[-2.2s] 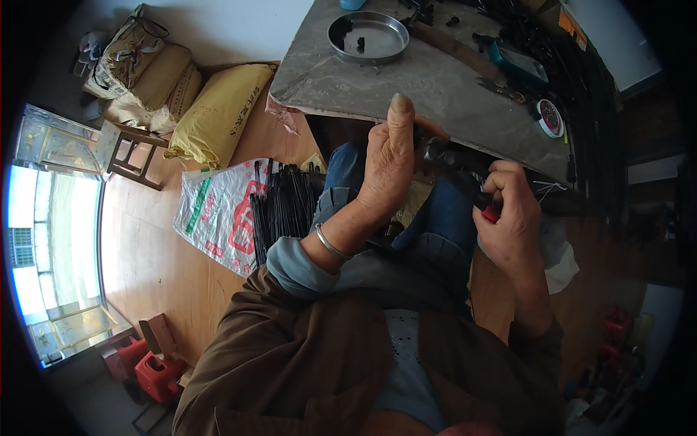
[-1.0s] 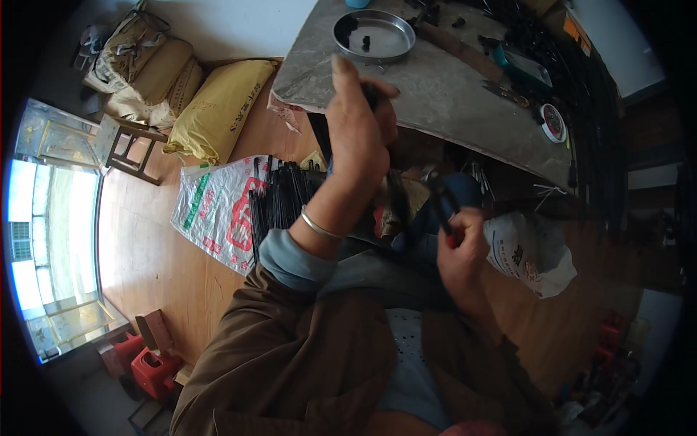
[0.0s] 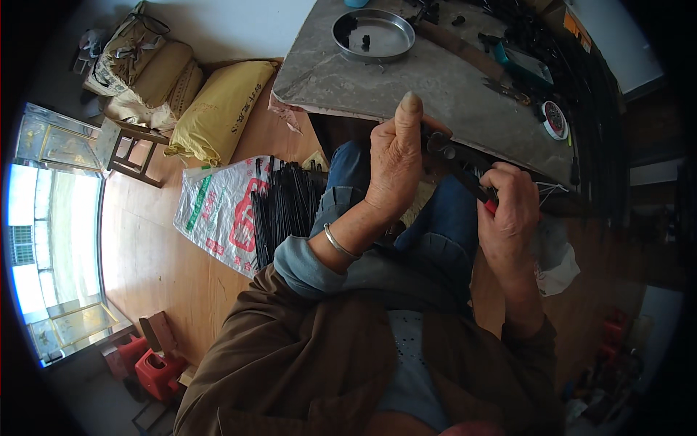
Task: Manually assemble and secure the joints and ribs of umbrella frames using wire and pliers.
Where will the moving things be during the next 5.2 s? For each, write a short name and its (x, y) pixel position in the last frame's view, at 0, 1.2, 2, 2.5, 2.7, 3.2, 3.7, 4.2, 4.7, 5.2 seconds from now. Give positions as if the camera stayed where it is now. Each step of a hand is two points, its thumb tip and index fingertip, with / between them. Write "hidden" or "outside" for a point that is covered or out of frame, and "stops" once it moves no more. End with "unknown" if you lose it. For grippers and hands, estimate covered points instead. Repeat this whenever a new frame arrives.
red-handled pliers: (468, 180) (583, 145) (560, 100) (530, 122) (484, 132) (432, 117) (399, 133) (390, 137) (394, 139) (402, 137)
black umbrella rib assembly: (424, 144) (411, 184) (418, 168) (430, 170) (430, 158) (406, 161) (361, 176) (357, 166) (363, 166) (368, 160)
left hand: (408, 94)/(444, 137) (399, 94)/(422, 150) (400, 90)/(423, 139) (437, 130)/(460, 132) (437, 132)/(450, 114) (399, 135)/(413, 116) (345, 127)/(376, 114) (331, 127)/(374, 117) (337, 128)/(379, 119) (343, 129)/(383, 119)
right hand: (486, 200)/(488, 179) (574, 131)/(573, 128) (558, 110)/(561, 112) (529, 100)/(522, 113) (475, 110)/(465, 130) (415, 114)/(422, 117) (378, 122)/(378, 139) (370, 129)/(369, 141) (375, 130)/(374, 146) (375, 133)/(374, 145)

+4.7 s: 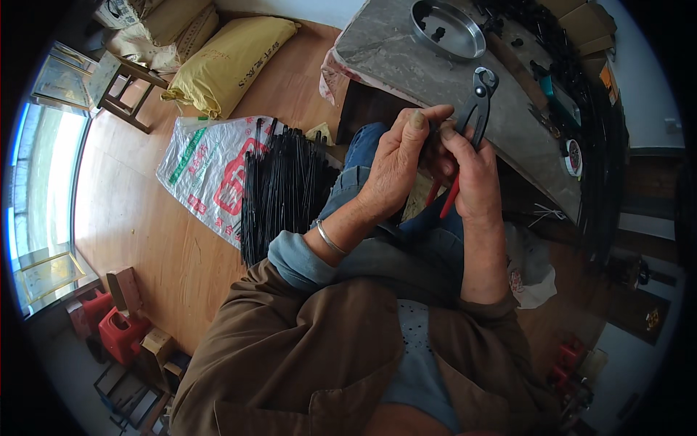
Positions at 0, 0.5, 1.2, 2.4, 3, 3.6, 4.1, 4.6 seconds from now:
red-handled pliers: (466, 142) (475, 142) (486, 204) (484, 229) (480, 244) (484, 234) (490, 235) (513, 128)
black umbrella rib assembly: (426, 158) (433, 154) (434, 140) (473, 164) (472, 173) (469, 171) (481, 179) (235, 83)
left hand: (416, 113)/(448, 116) (423, 116)/(452, 117) (428, 88)/(453, 141) (476, 115)/(482, 166) (480, 129)/(479, 177) (476, 125)/(476, 173) (489, 135)/(485, 177) unknown
right hand: (450, 127)/(443, 141) (449, 130)/(443, 141) (474, 202)/(460, 183) (477, 226)/(467, 224) (482, 232)/(465, 233) (484, 232)/(474, 229) (489, 232)/(484, 230) (513, 132)/(532, 132)

